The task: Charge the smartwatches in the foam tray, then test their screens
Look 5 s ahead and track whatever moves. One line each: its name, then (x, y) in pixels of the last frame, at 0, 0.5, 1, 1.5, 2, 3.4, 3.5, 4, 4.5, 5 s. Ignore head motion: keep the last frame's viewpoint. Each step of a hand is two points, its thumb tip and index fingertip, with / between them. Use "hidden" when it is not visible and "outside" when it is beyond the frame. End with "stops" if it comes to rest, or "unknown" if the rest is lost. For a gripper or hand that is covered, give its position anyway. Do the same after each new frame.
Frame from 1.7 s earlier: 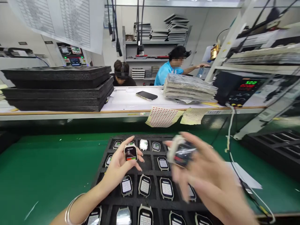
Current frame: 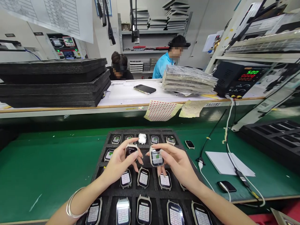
silver smartwatch: (157, 157) (155, 156) (155, 156) (152, 153) (139, 155) hidden hidden hidden (148, 157) (148, 157)
silver smartwatch: hidden hidden hidden hidden hidden (164, 159) (165, 160) (162, 153) (144, 141) (142, 145)
silver smartwatch: hidden hidden hidden hidden (176, 156) (188, 152) (187, 153) (187, 154) (171, 146) (163, 147)
left hand: (139, 151)/(140, 138) (141, 156)/(137, 133) (137, 152)/(136, 134) (139, 153)/(133, 132) (133, 161)/(135, 147) (165, 163)/(161, 156) (164, 163)/(162, 157) (165, 159)/(164, 148) (149, 148)/(147, 138) (145, 156)/(146, 141)
right hand: (159, 152)/(152, 147) (161, 151)/(152, 144) (160, 154)/(151, 145) (154, 162)/(149, 140) (140, 161)/(137, 149) (191, 160)/(183, 141) (189, 160)/(181, 141) (181, 161)/(182, 143) (166, 146)/(164, 137) (165, 146)/(159, 136)

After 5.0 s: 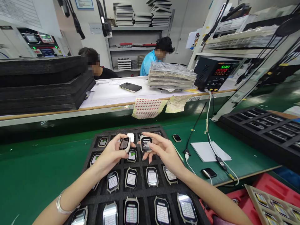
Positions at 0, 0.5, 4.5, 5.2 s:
silver smartwatch: (125, 144) (128, 145) (106, 141) (128, 150)
silver smartwatch: (146, 144) (147, 147) (147, 142) (153, 146)
left hand: (129, 155)/(130, 140) (130, 153)/(133, 136) (114, 157)/(110, 123) (133, 150)/(134, 133)
right hand: (148, 142)/(142, 133) (151, 142)/(143, 137) (148, 148)/(145, 132) (152, 142)/(149, 137)

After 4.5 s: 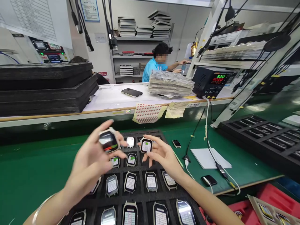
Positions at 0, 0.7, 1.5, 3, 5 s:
silver smartwatch: (109, 142) (129, 153) (127, 154) (148, 158) hidden
silver smartwatch: (146, 146) (152, 149) (149, 152) (159, 157) hidden
silver smartwatch: (151, 181) (151, 181) (151, 181) (151, 181) (148, 173)
silver smartwatch: (169, 180) (169, 180) (169, 180) (169, 180) (176, 177)
left hand: (116, 157)/(112, 125) (133, 152)/(135, 137) (135, 158)/(135, 139) (150, 163)/(152, 153) (154, 180)/(151, 165)
right hand: (147, 151)/(145, 136) (151, 146)/(149, 141) (152, 149)/(146, 143) (164, 162)/(157, 151) (187, 192)/(169, 166)

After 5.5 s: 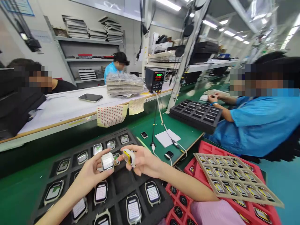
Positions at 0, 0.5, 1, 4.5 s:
silver smartwatch: (129, 157) (125, 157) (126, 156) (125, 177)
right hand: (134, 163)/(123, 149) (122, 169)/(120, 149) (123, 152)/(121, 148) (127, 190)/(124, 153)

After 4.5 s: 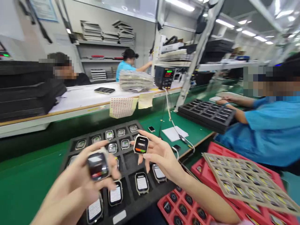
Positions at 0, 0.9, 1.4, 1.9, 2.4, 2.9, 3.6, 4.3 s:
silver smartwatch: hidden (113, 154) (110, 153) (109, 156) (110, 156) (112, 157) (136, 153) (129, 153)
silver smartwatch: (141, 144) (135, 149) (133, 149) (134, 153) (133, 152) (136, 148) (146, 151) hidden
right hand: (143, 154)/(140, 129) (132, 146)/(128, 137) (131, 155)/(126, 138) (133, 149)/(127, 142) (132, 157)/(127, 140) (136, 156)/(132, 135) (149, 153)/(142, 146) (130, 159)/(123, 149)

